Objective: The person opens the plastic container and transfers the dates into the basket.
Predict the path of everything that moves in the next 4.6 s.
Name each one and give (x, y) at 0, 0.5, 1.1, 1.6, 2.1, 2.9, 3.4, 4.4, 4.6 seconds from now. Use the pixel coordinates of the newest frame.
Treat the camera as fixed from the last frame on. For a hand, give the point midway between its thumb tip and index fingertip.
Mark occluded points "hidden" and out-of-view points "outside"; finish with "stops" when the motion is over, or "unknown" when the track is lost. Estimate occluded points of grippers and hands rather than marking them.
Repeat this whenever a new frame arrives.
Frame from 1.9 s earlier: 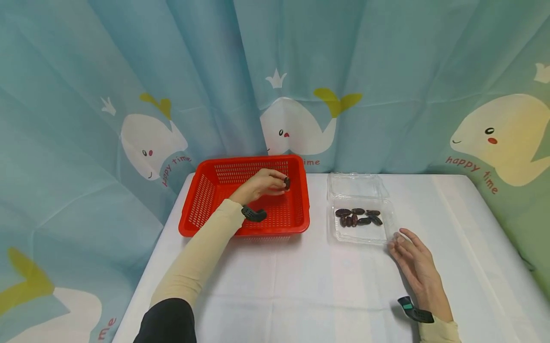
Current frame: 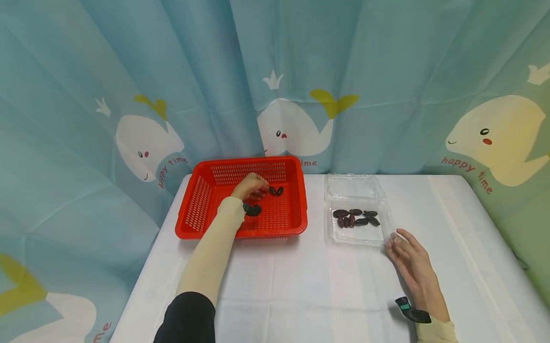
left hand: (267, 189) (271, 182) (299, 184) (341, 202) (364, 215) (364, 220) (359, 220) stops

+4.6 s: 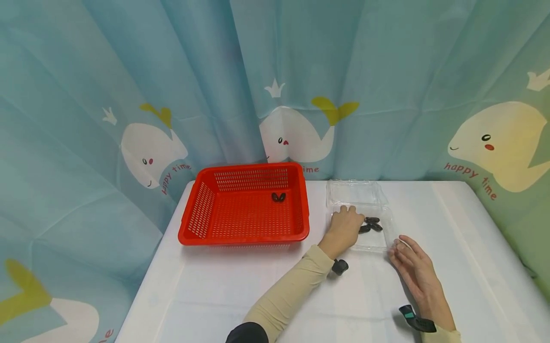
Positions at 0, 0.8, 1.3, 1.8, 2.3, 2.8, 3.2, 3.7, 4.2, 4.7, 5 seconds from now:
dark brown date: hidden hidden hidden hidden (364, 226) (361, 223) (345, 213) (320, 195) (299, 185) (283, 189) (275, 190)
left hand: (359, 226) (361, 228) (360, 228) (360, 228) (367, 231) (365, 227) (349, 215) (323, 197) (301, 182) (284, 182) (275, 184)

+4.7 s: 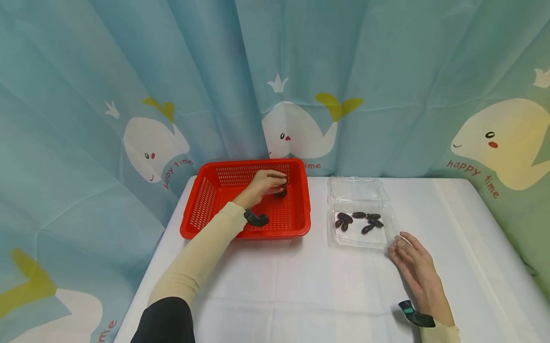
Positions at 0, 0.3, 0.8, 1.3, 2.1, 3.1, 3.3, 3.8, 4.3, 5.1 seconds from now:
dark brown date: (284, 185) (277, 186) (270, 190) stops
left hand: (286, 179) (277, 181) (269, 185) (266, 188) (266, 189) (299, 187) (308, 190) (317, 193) (337, 203) (354, 218)

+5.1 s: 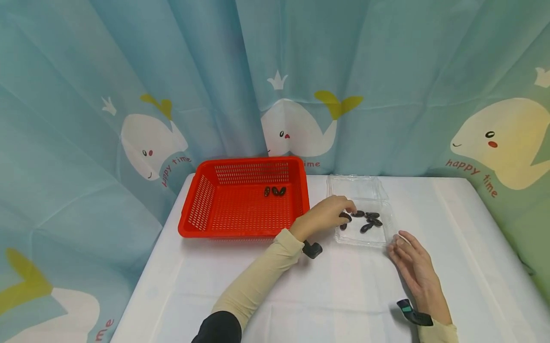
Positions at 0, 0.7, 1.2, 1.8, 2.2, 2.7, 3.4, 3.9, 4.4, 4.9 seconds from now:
dark brown date: (343, 226) (343, 226) (343, 226) (347, 225) (352, 225) (359, 220) (346, 201) (315, 183) (290, 181) (271, 180)
left hand: (353, 217) (349, 223) (346, 226) (347, 228) (353, 229) (361, 225) (347, 204) (317, 182) (291, 179) (269, 177)

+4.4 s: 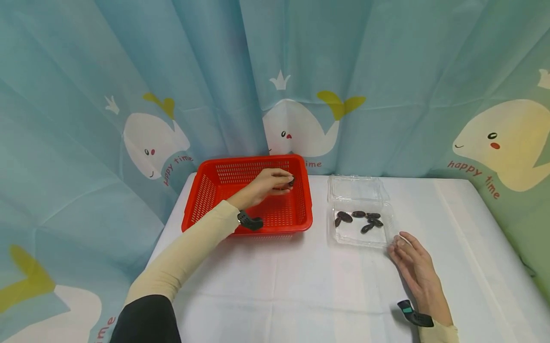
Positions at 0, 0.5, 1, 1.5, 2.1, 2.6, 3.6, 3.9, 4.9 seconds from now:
dark brown date: (291, 181) (273, 180) (264, 186) (262, 190) (260, 191) (261, 192) hidden hidden (261, 191)
left hand: (292, 179) (271, 177) (263, 182) (263, 188) (260, 191) (259, 191) (281, 181) (298, 186) (351, 207)

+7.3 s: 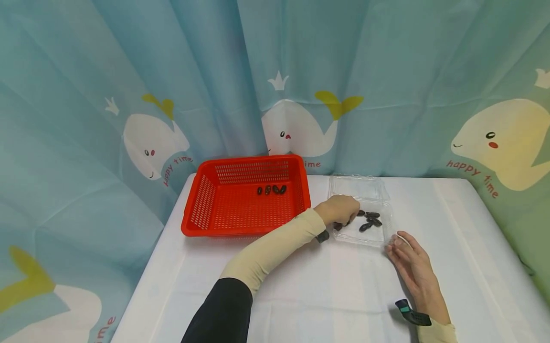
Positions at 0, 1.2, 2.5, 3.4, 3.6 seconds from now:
large dark brown date: (351, 219) (349, 204) (283, 189) (253, 186) (252, 187)
left hand: (347, 222) (357, 203) (284, 183) (251, 180) (249, 181)

